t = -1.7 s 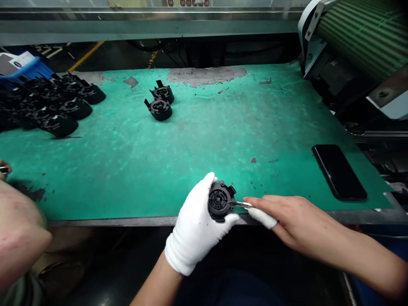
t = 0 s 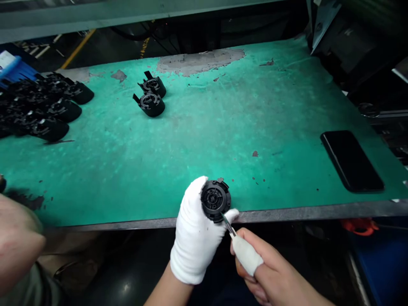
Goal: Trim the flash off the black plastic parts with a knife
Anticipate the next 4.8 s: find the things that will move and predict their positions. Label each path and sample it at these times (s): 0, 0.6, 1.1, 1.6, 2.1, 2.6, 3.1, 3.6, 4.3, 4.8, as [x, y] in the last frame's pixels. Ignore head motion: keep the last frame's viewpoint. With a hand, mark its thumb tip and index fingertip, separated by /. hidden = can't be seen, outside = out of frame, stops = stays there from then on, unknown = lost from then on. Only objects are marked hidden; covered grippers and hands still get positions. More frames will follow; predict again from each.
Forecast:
round black plastic part: [215, 199] [214, 201] [214, 202] [200, 192] [200, 191] [201, 191] [200, 190] [215, 236] [218, 224] [217, 225]
small metal trimming knife: [233, 234] hidden hidden [235, 189] [229, 188] [231, 175] [242, 171] [247, 237] [238, 228] [233, 222]
left hand: [231, 211]/[203, 182] [232, 210]/[203, 182] [223, 210]/[203, 181] [218, 204]/[183, 169] [216, 197]/[189, 171] [216, 196]/[191, 172] [213, 194]/[189, 169] [214, 241]/[202, 210] [217, 228]/[210, 208] [218, 230]/[209, 208]

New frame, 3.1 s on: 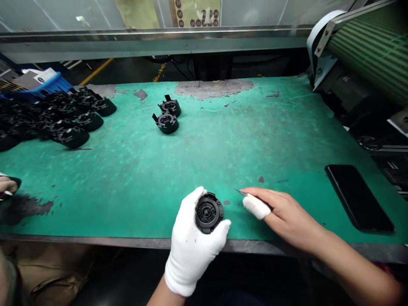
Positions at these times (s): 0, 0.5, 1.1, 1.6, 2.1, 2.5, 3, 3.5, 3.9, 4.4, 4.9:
round black plastic part: [208, 212] [222, 265] [224, 251] [223, 252] [245, 290] [217, 271] [219, 258] stops
small metal trimming knife: [250, 196] [255, 271] [244, 257] [239, 250] [275, 274] [251, 267] [240, 263] [238, 262] [239, 258] [237, 257] [234, 256]
left hand: [221, 218]/[199, 190] [221, 271]/[209, 234] [223, 256]/[217, 232] [223, 258]/[216, 232] [230, 275]/[220, 240] [224, 274]/[217, 240] [224, 259]/[225, 246] unknown
right hand: [249, 209]/[237, 196] [246, 293]/[229, 252] [247, 254]/[239, 279] [244, 250]/[240, 277] [258, 294]/[239, 277] [256, 265]/[232, 276] [240, 266]/[224, 259] [240, 262]/[227, 265] [241, 258]/[229, 272] [240, 257]/[225, 260] [237, 259]/[226, 264]

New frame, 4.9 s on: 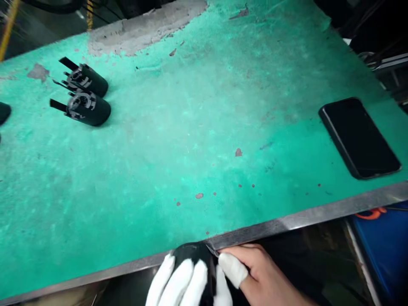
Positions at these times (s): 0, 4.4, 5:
round black plastic part: [194, 271] [92, 112] [92, 112]
round black plastic part: hidden [213, 179] [219, 226]
small metal trimming knife: [219, 255] [261, 154] [265, 236]
left hand: [202, 259]/[203, 270] [158, 211]/[126, 182] [235, 241]/[199, 209]
right hand: [221, 260]/[212, 266] [236, 174]/[222, 158] [294, 252]/[257, 227]

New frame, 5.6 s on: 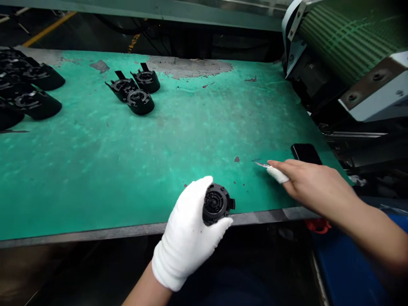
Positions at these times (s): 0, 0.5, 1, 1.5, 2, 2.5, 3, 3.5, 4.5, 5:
round black plastic part: [216, 203] [192, 185] [193, 185] [179, 190] [181, 193] [181, 198] [184, 198] stops
small metal trimming knife: [269, 167] [242, 189] [247, 153] [230, 182] [227, 148] [215, 191] [207, 190] [206, 191] [210, 188] [204, 192]
left hand: [226, 216]/[211, 179] [195, 202]/[168, 158] [206, 191]/[187, 158] [182, 199]/[161, 161] [194, 200]/[173, 165] [186, 217]/[178, 166] [192, 207]/[176, 172] [188, 208]/[176, 173] stops
right hand: [285, 181]/[268, 167] [255, 196]/[238, 188] [259, 159]/[247, 153] [241, 187]/[225, 182] [239, 154]/[227, 150] [235, 197]/[214, 186] [227, 193]/[204, 186] [233, 197]/[203, 186] [230, 199]/[208, 185] [223, 196]/[201, 191]

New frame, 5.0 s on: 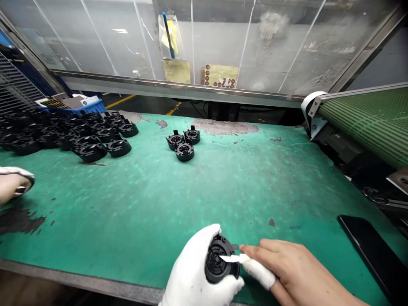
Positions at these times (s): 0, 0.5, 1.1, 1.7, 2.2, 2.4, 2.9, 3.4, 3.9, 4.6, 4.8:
round black plastic part: [221, 259] [220, 259] [222, 259] [224, 261] [225, 261] [225, 261] [225, 267] [227, 264] stops
small metal trimming knife: [242, 258] [243, 260] [244, 259] [247, 263] [248, 263] [251, 255] [248, 270] [243, 258] [248, 267] [252, 273] [251, 279]
left hand: [221, 275]/[213, 229] [220, 272]/[212, 228] [234, 273]/[218, 229] [240, 275]/[226, 232] [239, 274]/[224, 229] [240, 277]/[221, 229] outside/[214, 220] [247, 283]/[219, 229] [252, 287]/[221, 230] stops
right hand: [265, 271]/[238, 255] [275, 279]/[242, 252] [278, 279]/[244, 254] [285, 289]/[249, 254] [284, 287]/[250, 254] [287, 284]/[255, 248] [267, 282]/[248, 273] [267, 271]/[243, 253] [277, 283]/[248, 264] [275, 300]/outside [275, 304]/outside

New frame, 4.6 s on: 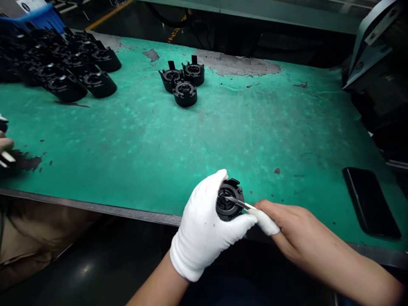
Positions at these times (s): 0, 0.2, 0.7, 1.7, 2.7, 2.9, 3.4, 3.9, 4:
round black plastic part: [229, 199] [230, 199] [229, 200] [229, 199] [229, 199] [230, 199] [229, 200] [243, 208] [243, 206]
small metal trimming knife: [249, 207] [247, 210] [248, 202] [253, 197] [253, 207] [255, 206] [253, 208] [273, 199] [270, 204]
left hand: [251, 216]/[224, 173] [254, 216]/[225, 173] [251, 218]/[224, 174] [253, 219]/[228, 177] [253, 218]/[228, 176] [252, 217]/[228, 176] [251, 216]/[228, 176] [258, 236]/[221, 189] [259, 229]/[226, 176]
right hand: [267, 224]/[258, 229] [266, 226]/[255, 232] [270, 217]/[258, 220] [271, 204]/[255, 202] [273, 212]/[264, 213] [277, 219]/[254, 214] [270, 226]/[253, 223] [287, 213]/[265, 200] [290, 218]/[268, 206]

